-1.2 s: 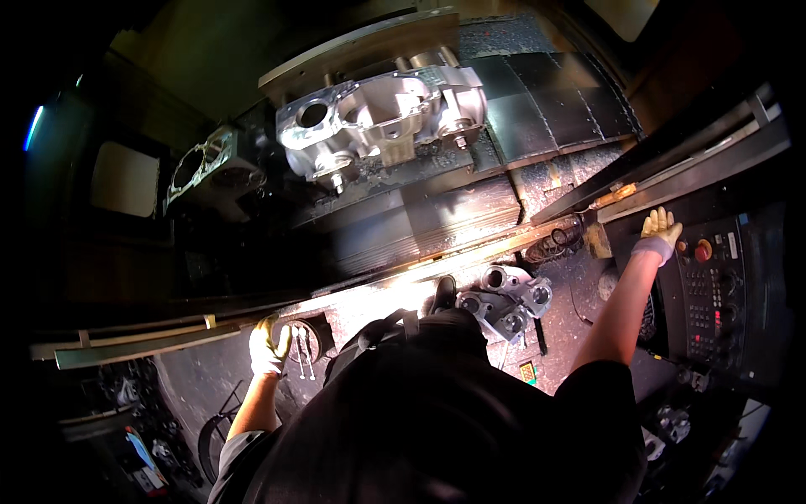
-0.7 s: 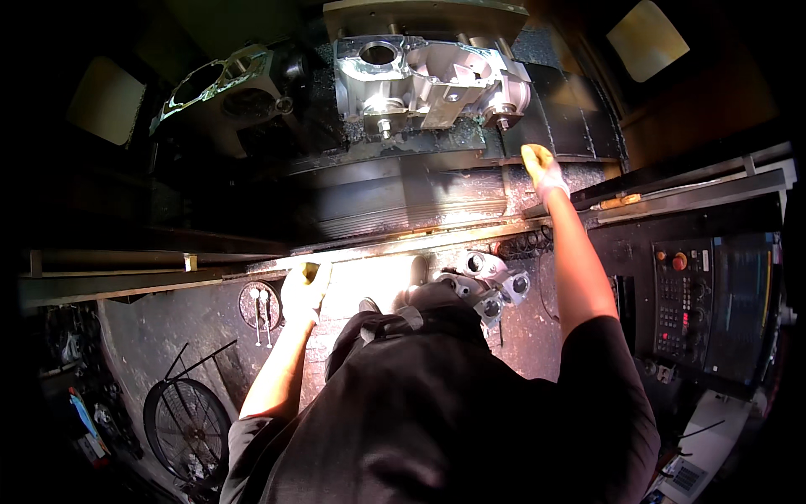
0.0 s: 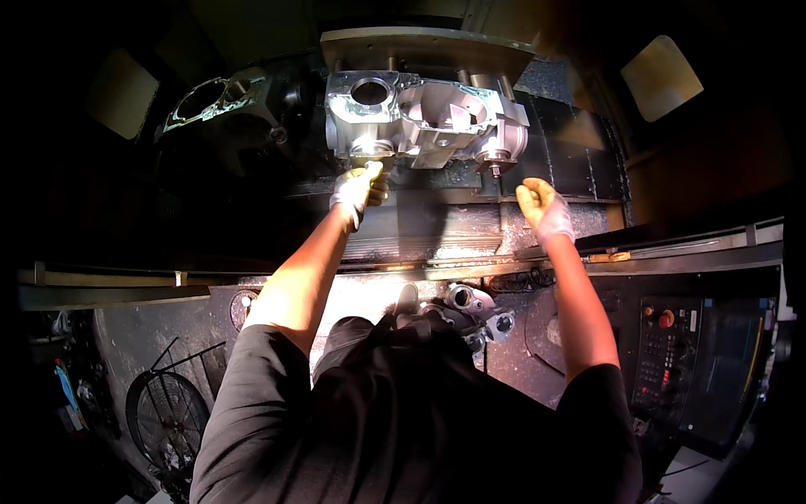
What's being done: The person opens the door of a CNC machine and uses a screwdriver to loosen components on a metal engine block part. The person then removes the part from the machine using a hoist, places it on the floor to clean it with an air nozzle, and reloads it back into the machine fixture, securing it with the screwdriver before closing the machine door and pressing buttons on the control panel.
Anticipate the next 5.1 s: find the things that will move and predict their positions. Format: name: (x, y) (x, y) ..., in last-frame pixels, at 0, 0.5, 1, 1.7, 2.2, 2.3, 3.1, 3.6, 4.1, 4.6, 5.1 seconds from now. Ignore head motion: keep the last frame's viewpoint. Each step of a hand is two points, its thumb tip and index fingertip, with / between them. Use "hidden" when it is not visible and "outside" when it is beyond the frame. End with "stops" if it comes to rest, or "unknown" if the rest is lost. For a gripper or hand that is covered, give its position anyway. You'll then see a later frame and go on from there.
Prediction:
sliding machine door with window and bar handle: (113, 280) (113, 280) (113, 280) (87, 309) (77, 284) (70, 280) (215, 342) (179, 349) (262, 380) stops
sliding machine door with window and bar handle: (680, 249) (680, 249) (664, 238) (665, 243) (673, 280) (664, 294) (704, 221) (710, 249) (702, 245) (675, 249) (675, 249)
left hand: (380, 164)/(384, 177) (357, 209)/(355, 208) (124, 292)/(112, 291) (153, 267)/(167, 268) (284, 270)/(291, 283) (300, 272)/(305, 279) (263, 258)/(273, 265) (185, 266)/(190, 256) (257, 276)/(249, 272) (268, 294)/(263, 299) (248, 318)/(247, 326)
right hand: (524, 189)/(532, 182) (772, 222)/(779, 233) unknown

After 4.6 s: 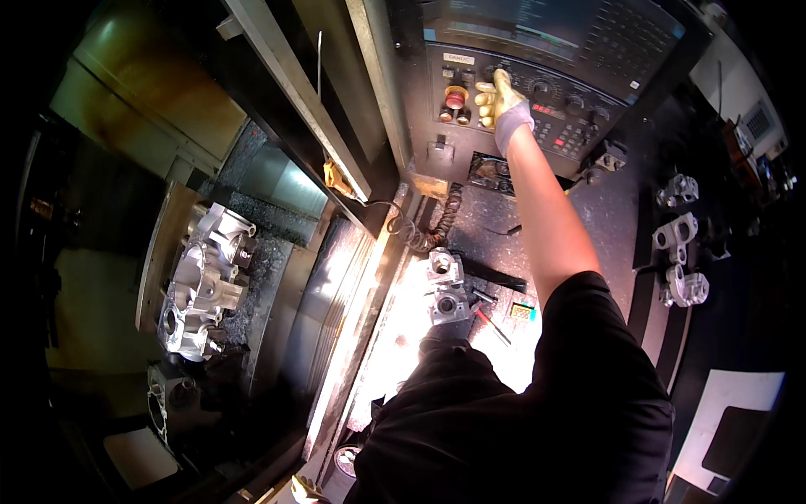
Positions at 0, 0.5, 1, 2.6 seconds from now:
left hand: (290, 451)/(296, 455) (313, 472)/(321, 477) (359, 435)/(359, 434) (365, 372)/(363, 370)
right hand: (497, 70)/(476, 86) (492, 81)/(516, 89) (342, 271)/(337, 259) (192, 297)/(201, 273)

